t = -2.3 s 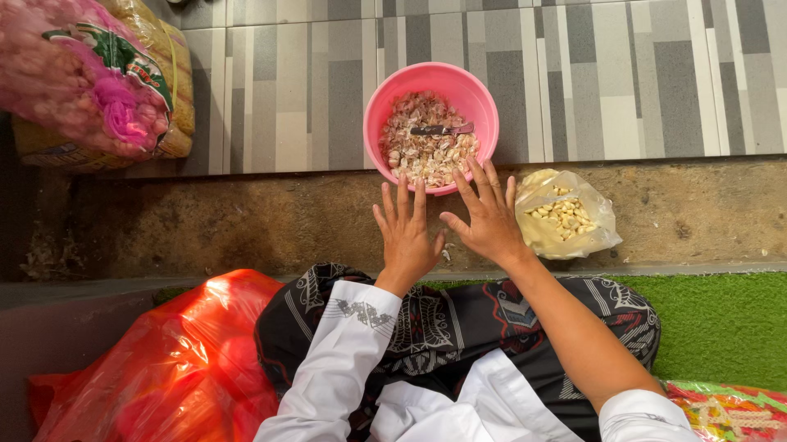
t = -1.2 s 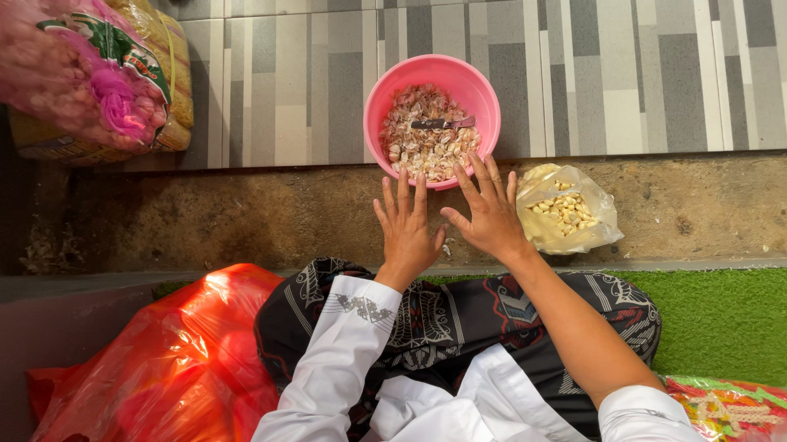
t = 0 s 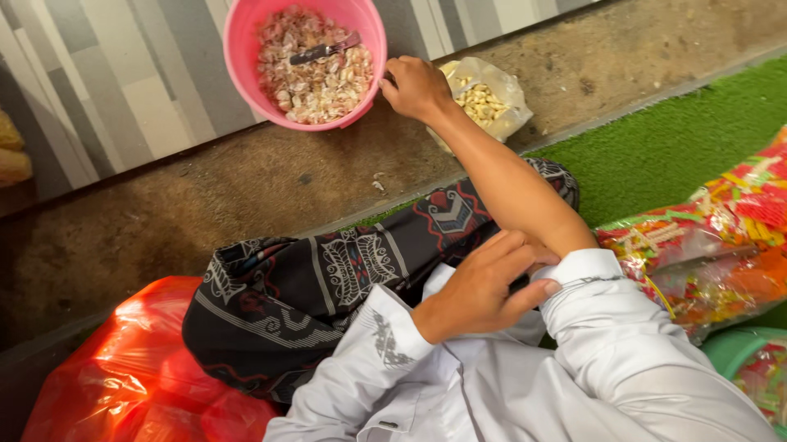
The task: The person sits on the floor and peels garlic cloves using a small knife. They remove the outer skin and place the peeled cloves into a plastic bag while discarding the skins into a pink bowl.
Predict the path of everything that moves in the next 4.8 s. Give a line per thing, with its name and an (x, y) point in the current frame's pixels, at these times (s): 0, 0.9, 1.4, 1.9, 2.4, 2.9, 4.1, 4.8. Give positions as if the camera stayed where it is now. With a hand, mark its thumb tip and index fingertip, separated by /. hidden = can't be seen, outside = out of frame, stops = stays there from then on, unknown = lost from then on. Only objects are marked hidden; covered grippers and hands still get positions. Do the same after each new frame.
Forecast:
left hand: (551, 286)/(549, 260) (572, 311)/(564, 300) (572, 337)/(569, 310) (515, 250)/(515, 245) (203, 50)/(189, 34) (161, 30)/(140, 22) (300, 126)/(273, 126) (421, 292)/(420, 284)
right hand: (382, 82)/(389, 75) (441, 65)/(448, 56) (452, 58)/(451, 51) (436, 45)/(434, 40) outside outside outside (429, 296)/(432, 292)

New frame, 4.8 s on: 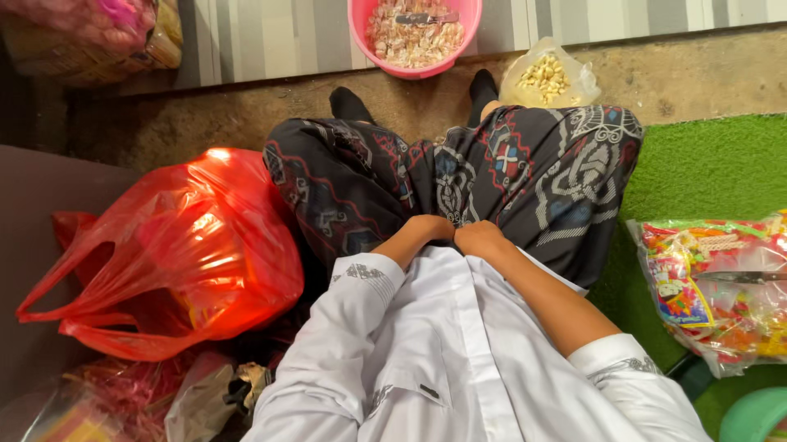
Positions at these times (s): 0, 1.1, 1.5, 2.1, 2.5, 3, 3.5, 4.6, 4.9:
clear plastic bag of peeled garlic: (548, 79) (548, 79) (548, 79) (548, 79) (543, 73) (521, 0) (513, 8) (525, 25) (525, 25)
left hand: (453, 235)/(453, 231) (441, 194)/(438, 178) (445, 195)/(443, 197) (451, 209)/(444, 211) (460, 205)/(446, 208) (456, 205)/(446, 210) (457, 204)/(452, 210) (397, 58)/(393, 58) (390, 62)/(385, 62)
right hand: (460, 242)/(463, 242) (470, 236)/(468, 237) (481, 197)/(480, 191) (551, 47)/(531, 28) (559, 27)/(559, 34) outside (494, 53)/(508, 46) (446, 36)/(442, 25) (449, 24)/(449, 19)

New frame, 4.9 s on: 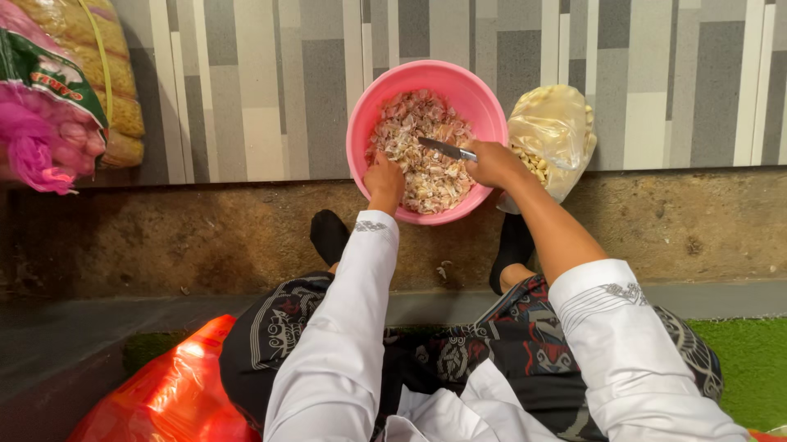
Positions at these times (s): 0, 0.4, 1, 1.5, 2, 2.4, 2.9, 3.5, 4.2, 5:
small knife: (455, 151) (461, 147) (440, 151) (472, 146) (474, 164) (477, 181) (480, 210) (486, 208) stops
cluster of garlic cloves: hidden (399, 158) (508, 282) (465, 231) (457, 185) (469, 178) (477, 198) (450, 177) stops
left hand: (394, 173)/(388, 169) (400, 161)/(410, 147) (534, 301)/(530, 289) (490, 227)/(483, 223) (457, 191)/(459, 160) (451, 173)/(471, 181) (470, 202)/(477, 176) (465, 171)/(459, 169) (455, 162)/(459, 152) (456, 167)/(460, 151)
right hand: (469, 165)/(469, 154) (462, 165)/(464, 149) (449, 163)/(453, 151) (470, 159)/(478, 156) (481, 214)/(474, 179) (484, 206)/(479, 160) (489, 221)/(484, 178) (497, 199)/(480, 167) (485, 208)/(475, 167) (498, 205)/(476, 169)

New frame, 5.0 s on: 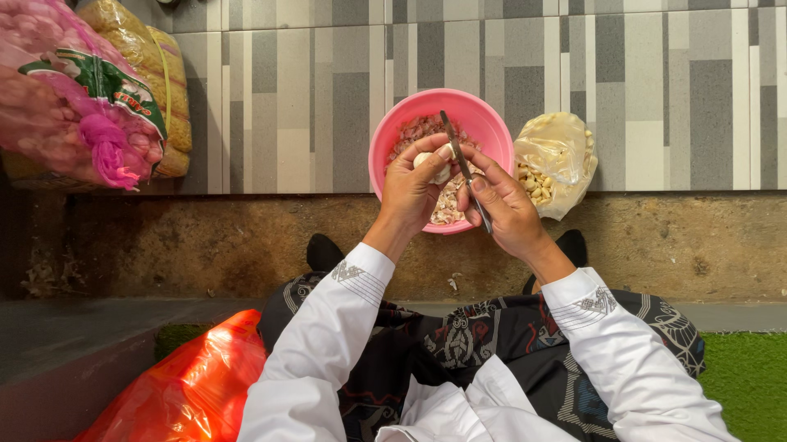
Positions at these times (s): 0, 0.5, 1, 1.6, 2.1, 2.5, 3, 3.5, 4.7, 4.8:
left hand: (443, 150)/(446, 138) (450, 153)/(455, 133) (451, 153)/(456, 135) (456, 158)/(463, 138) (456, 157)/(462, 148) (466, 169)/(462, 152) (457, 161)/(459, 149) (459, 164)/(461, 148) (466, 167)/(465, 152) (465, 170)/(465, 152)

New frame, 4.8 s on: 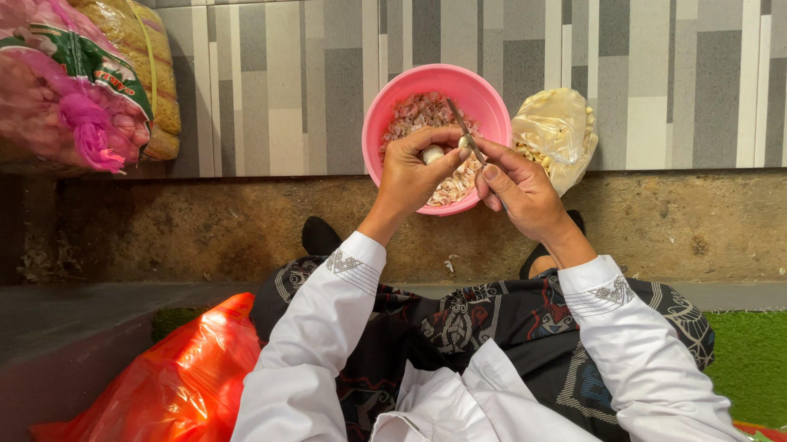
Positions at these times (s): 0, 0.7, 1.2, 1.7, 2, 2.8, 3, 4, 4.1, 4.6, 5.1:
small knife: (475, 147) (477, 151) (486, 159) (486, 155) stops

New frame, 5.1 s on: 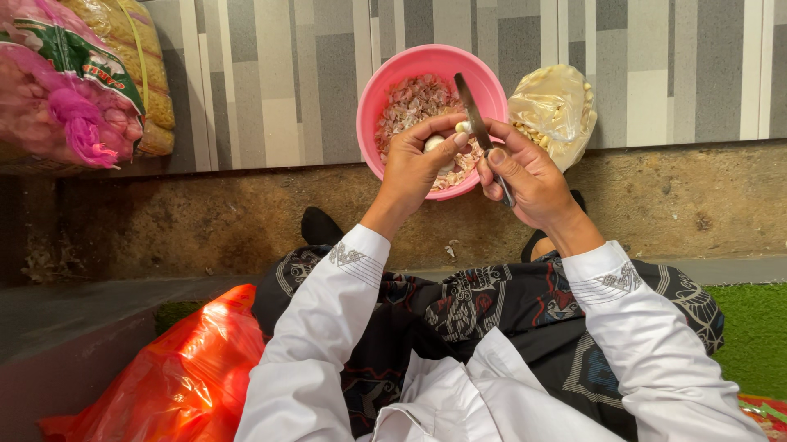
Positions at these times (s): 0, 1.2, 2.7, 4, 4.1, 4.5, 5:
small knife: (483, 138) (472, 143) (476, 160) (482, 199) (488, 195) (548, 196) (583, 164)
clear plastic bag of peeled garlic: (552, 114) (552, 114) (552, 114) (552, 114) (552, 114) (552, 114) (568, 105)
left hand: (460, 137)/(465, 120) (457, 137)/(462, 123) (455, 155)/(456, 151) (441, 142)/(439, 136) (448, 151)/(446, 146) (535, 147)/(538, 128) (595, 104)/(582, 108)
right hand: (496, 152)/(473, 125) (484, 158)/(469, 128) (475, 174)/(464, 146) (483, 222)/(498, 222) (485, 219)/(500, 219) (527, 198)/(527, 208) (579, 150)/(572, 143)

